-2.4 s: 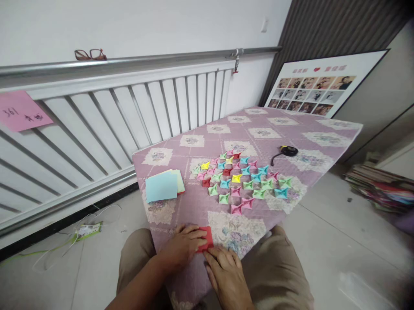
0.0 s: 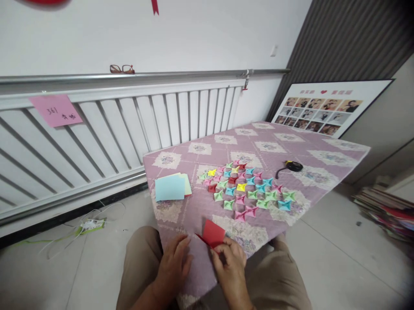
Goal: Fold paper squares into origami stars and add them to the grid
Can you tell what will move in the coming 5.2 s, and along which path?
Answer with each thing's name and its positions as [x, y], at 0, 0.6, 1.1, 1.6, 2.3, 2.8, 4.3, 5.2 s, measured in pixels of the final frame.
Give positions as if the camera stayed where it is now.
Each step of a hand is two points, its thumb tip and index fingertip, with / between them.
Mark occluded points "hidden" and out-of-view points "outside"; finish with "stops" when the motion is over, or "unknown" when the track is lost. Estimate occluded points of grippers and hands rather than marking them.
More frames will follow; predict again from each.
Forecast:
red paper square: [212, 236] [210, 250] [208, 249] [207, 245] [208, 243] [207, 242] [208, 243] [212, 244]
left hand: [186, 254]/[190, 239] [194, 259]/[201, 260] [186, 258]/[196, 259] [189, 256]/[192, 258] [190, 248]/[188, 252] [192, 245]/[187, 249] [193, 248]/[194, 246] [197, 255]/[205, 251]
right hand: [215, 249]/[215, 253] [222, 264]/[220, 254] [211, 268]/[205, 256] [212, 260]/[210, 262] [211, 253]/[212, 261] [211, 251]/[212, 258] [213, 252]/[212, 257] [209, 266]/[202, 259]

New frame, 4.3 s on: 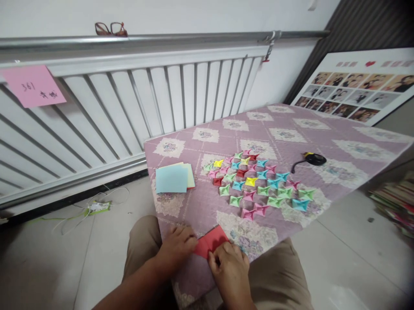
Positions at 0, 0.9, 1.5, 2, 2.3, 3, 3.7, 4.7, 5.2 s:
left hand: [194, 245]/[195, 243] [198, 254]/[207, 251] [189, 260]/[193, 252] [185, 258]/[189, 250] [183, 250]/[186, 250] [200, 256]/[202, 249] [199, 244]/[203, 243] [216, 236]/[208, 241] [195, 243]/[198, 230]
right hand: [215, 252]/[215, 258] [211, 267]/[203, 259] [201, 270]/[202, 258] [220, 275]/[213, 263] [218, 274]/[213, 263] [214, 262]/[209, 254] [214, 253]/[209, 250] [224, 246]/[217, 242] [216, 261]/[209, 248]

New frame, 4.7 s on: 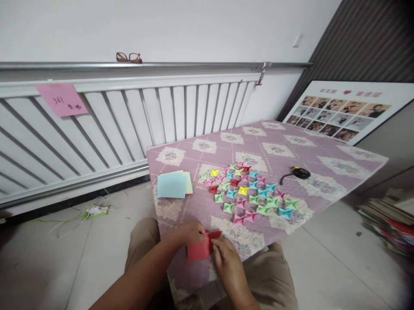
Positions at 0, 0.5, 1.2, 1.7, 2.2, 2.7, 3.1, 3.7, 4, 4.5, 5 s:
left hand: [209, 238]/[203, 242] [191, 244]/[194, 232] [196, 270]/[198, 253] [188, 254]/[192, 254] [191, 249]/[190, 253] [192, 247]/[188, 250] [192, 246]/[188, 249] [192, 245]/[188, 246] [192, 245]/[188, 246] [193, 245]/[188, 246] [193, 249]/[197, 246]
right hand: [216, 246]/[210, 242] [209, 260]/[203, 248] [210, 265]/[202, 258] [212, 260]/[208, 259] [209, 260]/[207, 261] [209, 254]/[208, 259] [208, 252]/[209, 259] [207, 252]/[209, 258] [208, 252]/[209, 258] [207, 251]/[209, 257] [208, 251]/[208, 254]

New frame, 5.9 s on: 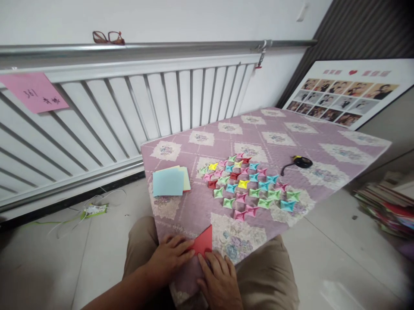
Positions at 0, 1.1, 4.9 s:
red paper square: [204, 242] [203, 246] [219, 244]
left hand: [186, 261]/[194, 253] [178, 257]/[185, 251] [195, 245]/[199, 233]
right hand: [203, 272]/[198, 255] [216, 271]/[213, 258] [227, 251]/[223, 251]

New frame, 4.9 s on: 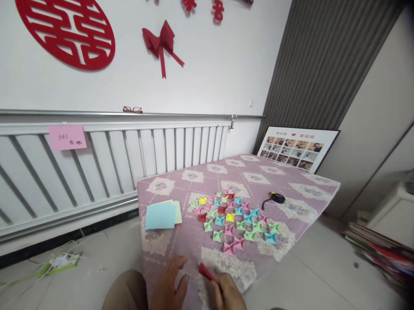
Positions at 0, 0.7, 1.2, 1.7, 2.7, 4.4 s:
red paper square: [206, 272] [206, 280] [200, 285] [202, 303] [199, 296] [201, 292]
left hand: [183, 276]/[187, 263] [201, 284]/[201, 288] [197, 284]/[198, 291] [198, 300]/[197, 299] [196, 291]/[195, 297] [205, 303]/[199, 307]
right hand: [213, 278]/[210, 282] [204, 292]/[203, 301] [213, 296]/[210, 296] [211, 298]/outside [210, 302]/outside [207, 296]/outside

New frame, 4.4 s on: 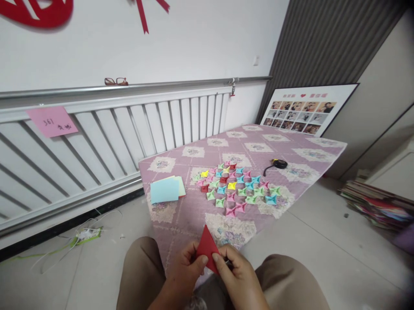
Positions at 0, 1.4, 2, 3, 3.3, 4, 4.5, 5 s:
red paper square: [208, 249] [217, 247] [222, 245] [218, 245] [214, 245] [216, 262] [214, 264] [213, 265]
left hand: [212, 257]/[207, 260] [210, 257]/[205, 257] [207, 244]/[206, 253] [211, 248]/[207, 257] [212, 247]/[210, 254] [210, 257]/[212, 258] stops
right hand: [213, 251]/[215, 267] [222, 243]/[224, 258] [226, 241]/[228, 255] [221, 247]/[225, 262] [218, 250]/[223, 266] [220, 254]/[216, 261] [218, 254]/[216, 263] [218, 265]/[215, 264]

